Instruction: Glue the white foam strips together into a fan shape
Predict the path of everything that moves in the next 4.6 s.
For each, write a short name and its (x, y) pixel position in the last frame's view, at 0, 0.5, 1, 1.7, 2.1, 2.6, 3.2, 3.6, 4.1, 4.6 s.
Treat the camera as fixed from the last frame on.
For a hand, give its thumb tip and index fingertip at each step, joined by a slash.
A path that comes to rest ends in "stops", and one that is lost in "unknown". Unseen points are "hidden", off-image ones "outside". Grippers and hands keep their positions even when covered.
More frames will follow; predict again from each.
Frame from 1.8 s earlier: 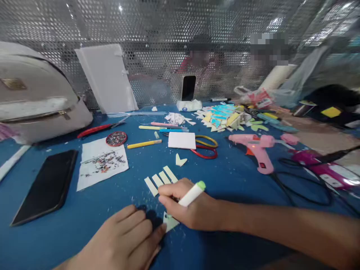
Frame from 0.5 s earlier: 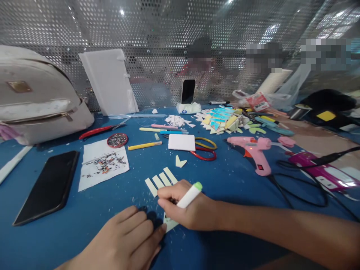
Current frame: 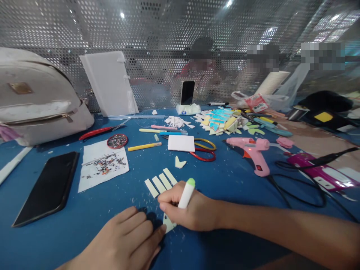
white marker with green end: (185, 198) (186, 197) (187, 196) (187, 198) (184, 197) (186, 198) (190, 190) (196, 201) (197, 206) (194, 206)
pale green foam triangle: (169, 224) (169, 223) (169, 223) (169, 224) (169, 224) (169, 223) (169, 223) (169, 222) (167, 233) (166, 230)
left hand: (158, 239)/(165, 229) (160, 237)/(165, 231) (158, 238)/(164, 230) (159, 239)/(164, 229) (160, 239)/(165, 231) (160, 238)/(166, 228) (165, 240)/(166, 227) (163, 224)/(156, 228) (159, 213)/(153, 222) (165, 230)/(158, 228)
right hand: (161, 210)/(180, 211) (161, 205)/(179, 207) (161, 202)/(179, 206) (161, 203)/(179, 206) (163, 208)/(180, 211) (163, 208)/(181, 210) (163, 199)/(180, 208) (167, 198)/(169, 212) (168, 207)/(182, 211) (166, 209)/(179, 211)

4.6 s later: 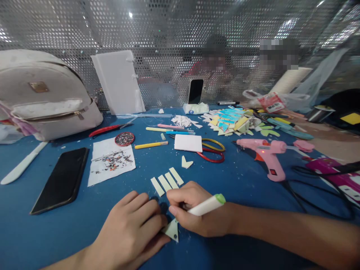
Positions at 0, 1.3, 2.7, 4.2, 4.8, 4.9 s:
white marker with green end: (201, 208) (199, 222) (202, 216) (198, 206) (194, 204) (194, 206)
left hand: (171, 231)/(163, 227) (169, 235)/(165, 242) (168, 232)/(165, 242) (168, 231)/(166, 240) stops
right hand: (172, 209)/(186, 212) (168, 223)/(185, 223) (170, 218)/(187, 220) (167, 206)/(186, 208) (166, 209)/(184, 211) (165, 208)/(183, 210)

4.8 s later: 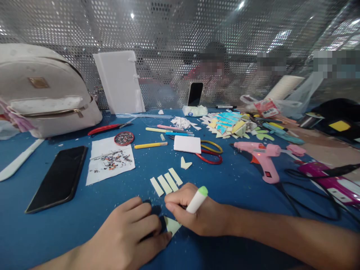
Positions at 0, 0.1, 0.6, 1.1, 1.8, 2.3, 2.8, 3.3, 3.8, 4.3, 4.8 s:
pale green foam triangle: (172, 227) (172, 227) (172, 226) (173, 226) (173, 225) (172, 225) (179, 237) (178, 234) stops
left hand: (168, 231)/(166, 239) (168, 230)/(166, 239) (168, 230)/(167, 238) (167, 231)/(168, 238) (167, 231)/(165, 237) (167, 232)/(168, 237) (168, 235)/(167, 240) (166, 234)/(165, 238) (164, 243)/(173, 245) (166, 245)/(174, 249) (166, 244)/(170, 249)
right hand: (166, 208)/(184, 211) (165, 208)/(183, 210) (164, 208)/(181, 211) (166, 206)/(190, 215) (168, 201)/(188, 211) (168, 201)/(186, 211) (168, 196)/(186, 212) (168, 196)/(186, 211) (170, 213)/(187, 218) (170, 208)/(190, 219) (170, 209)/(194, 222)

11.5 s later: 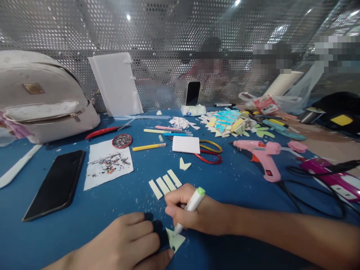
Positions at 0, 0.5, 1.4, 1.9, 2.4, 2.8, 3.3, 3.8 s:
right hand: (165, 213)/(185, 221) (163, 208)/(182, 220) (166, 207)/(186, 226) (164, 211)/(179, 216) (166, 205)/(188, 226) (164, 210)/(179, 217) (166, 205)/(184, 224) (166, 206)/(186, 227)

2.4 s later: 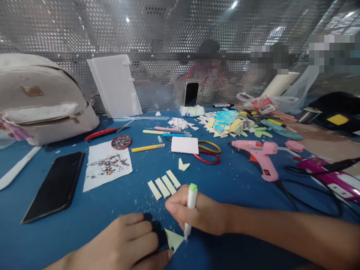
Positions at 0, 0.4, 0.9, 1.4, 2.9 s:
white marker with green end: (190, 208) (187, 207) (190, 206) (190, 209) (252, 181)
pale green foam triangle: (174, 239) (174, 239) (173, 239) (174, 240) (143, 189)
left hand: (165, 252)/(165, 257) (165, 253)/(162, 259) (164, 254)/(166, 258) (164, 252)/(166, 256) (138, 194)/(149, 181)
right hand: (165, 205)/(186, 226) (163, 211)/(178, 217) (165, 205)/(182, 224) (164, 206)/(184, 226) (227, 167)/(227, 190)

